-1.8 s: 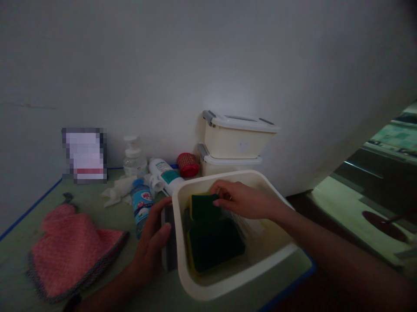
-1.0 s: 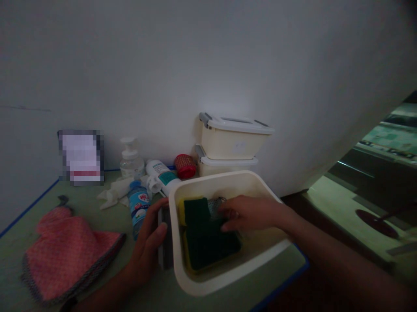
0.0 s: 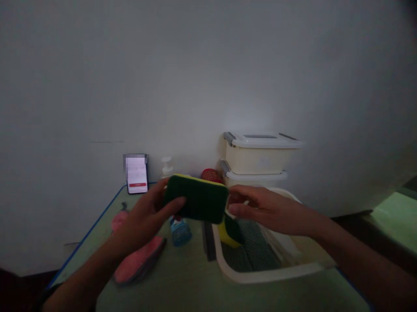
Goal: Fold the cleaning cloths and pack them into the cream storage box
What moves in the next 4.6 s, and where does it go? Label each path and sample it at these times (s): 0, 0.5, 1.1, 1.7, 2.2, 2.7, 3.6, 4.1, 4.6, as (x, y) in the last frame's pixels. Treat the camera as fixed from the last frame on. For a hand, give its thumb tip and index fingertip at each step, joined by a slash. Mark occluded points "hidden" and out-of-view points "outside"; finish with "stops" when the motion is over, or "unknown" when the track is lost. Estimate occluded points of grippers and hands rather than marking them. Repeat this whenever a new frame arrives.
large green and yellow sponge: (196, 198) (148, 222) stops
small green and yellow sponge: (230, 231) (232, 223) (152, 210) (137, 203) (181, 217) stops
blue-labelled plastic bottle: (179, 229) (179, 229) (179, 229) (176, 218) (177, 190) (254, 190) (256, 230) (254, 224) (246, 222)
cream storage box: (270, 238) (270, 238) (270, 238) (270, 238) (270, 238) (270, 238) (272, 255) (273, 256) (265, 245)
left hand: (179, 196)/(182, 183) (140, 209)/(143, 201) (148, 209)/(148, 196) (145, 207)/(139, 193) (144, 209)/(146, 194) (215, 195)/(208, 186) (222, 208)/(224, 206) (223, 208)/(227, 206) (218, 203)/(221, 201)
right hand: (228, 212)/(225, 207) (233, 236)/(222, 215) (171, 229)/(166, 184) (167, 229)/(173, 220) (169, 193)/(178, 199) (261, 213)/(259, 197) (269, 245)/(254, 223) (269, 236)/(258, 220) (262, 230)/(259, 216)

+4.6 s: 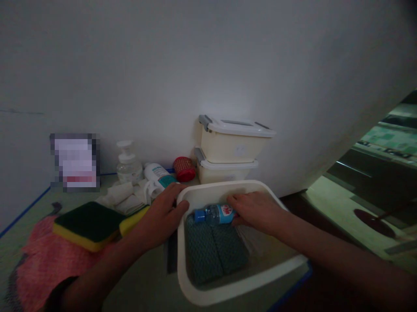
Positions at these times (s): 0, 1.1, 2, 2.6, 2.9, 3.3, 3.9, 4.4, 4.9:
large green and yellow sponge: (89, 225) (82, 241) (177, 190) (197, 186) (197, 189) (202, 193) (215, 197) (216, 230) (211, 241)
blue-labelled plastic bottle: (220, 214) (203, 212) stops
cream storage box: (238, 241) (235, 230) stops
left hand: (189, 198)/(193, 195) (79, 246)/(107, 211) (176, 207)/(179, 176) (177, 188)/(185, 169) (178, 189)/(188, 172) (186, 192)/(191, 177) (193, 196)/(199, 181) (190, 205)/(193, 195) (190, 208)/(190, 200)
right hand: (234, 220)/(232, 207) (186, 200)/(191, 202) (189, 184)/(187, 167) (205, 206)/(198, 163) (202, 211)/(198, 167) (202, 223)/(196, 168) (214, 228)/(208, 180) (223, 252)/(200, 213) (215, 258)/(193, 222)

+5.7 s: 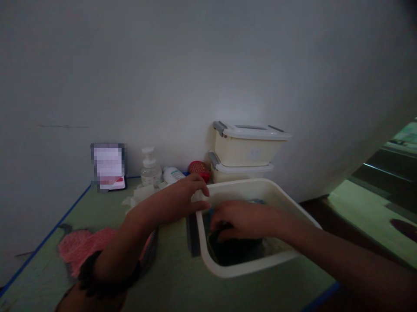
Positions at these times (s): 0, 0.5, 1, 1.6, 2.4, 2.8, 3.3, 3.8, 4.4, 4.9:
small green and yellow sponge: (173, 218) (173, 218) (173, 218) (171, 213) (200, 178) (237, 188) (247, 195) (252, 206) (190, 224) (194, 242)
cream storage box: (254, 229) (254, 229) (254, 229) (254, 229) (254, 229) (254, 229) (254, 229) (245, 233) (157, 256) (146, 267)
left hand: (209, 205)/(209, 199) (211, 199)/(211, 197) (208, 197)/(208, 198) (182, 200)/(182, 197) (199, 187)/(198, 172) (226, 215)/(236, 186) (208, 201)/(194, 181) (193, 217)/(196, 202) (101, 232)/(118, 204) (101, 237)/(112, 209)
right hand: (220, 241)/(215, 235) (218, 206)/(219, 209) (212, 203)/(213, 205) (206, 208)/(206, 211) (218, 167)/(210, 179) (242, 189)/(228, 175) (247, 198)/(243, 188) (253, 205)/(246, 193) (196, 219)/(193, 203) (198, 240)/(191, 226)

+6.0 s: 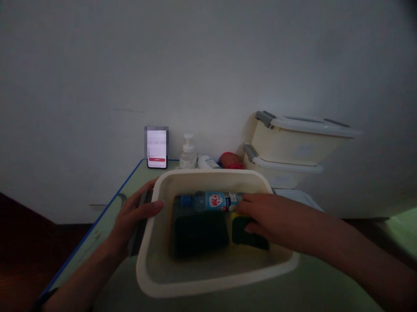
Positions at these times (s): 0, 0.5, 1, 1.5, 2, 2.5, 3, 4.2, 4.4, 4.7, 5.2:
small green and yellow sponge: (249, 231) (242, 236) (248, 238) (248, 238) (248, 238) (248, 238) (248, 238) (248, 238) (248, 238) hidden hidden
cream storage box: (215, 231) (215, 231) (215, 231) (216, 230) (217, 232) (215, 225) (217, 221) (217, 221) (217, 222) (219, 229) (220, 236)
white box lid with grey handle: (301, 200) (301, 200) (301, 200) (301, 200) (301, 200) (301, 200) (298, 218) (336, 215) (307, 201) (239, 190) (217, 204)
left hand: (166, 200)/(169, 180) (167, 199)/(169, 180) (166, 200)/(168, 181) (167, 199)/(168, 181) (166, 199)/(167, 181) (167, 195)/(170, 180) (166, 192)/(169, 180) (161, 183)/(169, 180) (160, 186)/(169, 181) (157, 183)/(166, 178) (157, 185)/(169, 177)
right hand: (248, 231)/(238, 222) (240, 228)/(225, 223) (226, 257)/(210, 210) (220, 262)/(211, 220) (223, 235)/(207, 222) (272, 185)/(264, 185) (291, 212)/(277, 211) (328, 207)/(320, 201) (305, 195)/(292, 186) (246, 187)/(231, 178) (228, 188)/(220, 181)

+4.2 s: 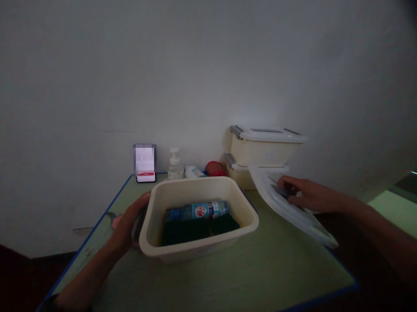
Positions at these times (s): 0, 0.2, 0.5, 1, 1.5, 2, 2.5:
cream storage box: (199, 220) (199, 220) (203, 226) (204, 232) (202, 237) (199, 241) (200, 241)
white box lid with grey handle: (289, 204) (261, 194) (214, 191) (198, 204) (201, 205) (201, 208) (201, 210)
left hand: (149, 194)/(157, 192) (149, 197)/(157, 192) (146, 194)/(154, 190) (146, 196)/(157, 188) (149, 196)/(153, 183) stops
right hand: (288, 199)/(282, 195) (265, 190)/(255, 185) (220, 190)/(208, 184) (206, 192)/(200, 187) (243, 178)/(228, 173) (244, 187)/(232, 176) (241, 189)/(233, 175)

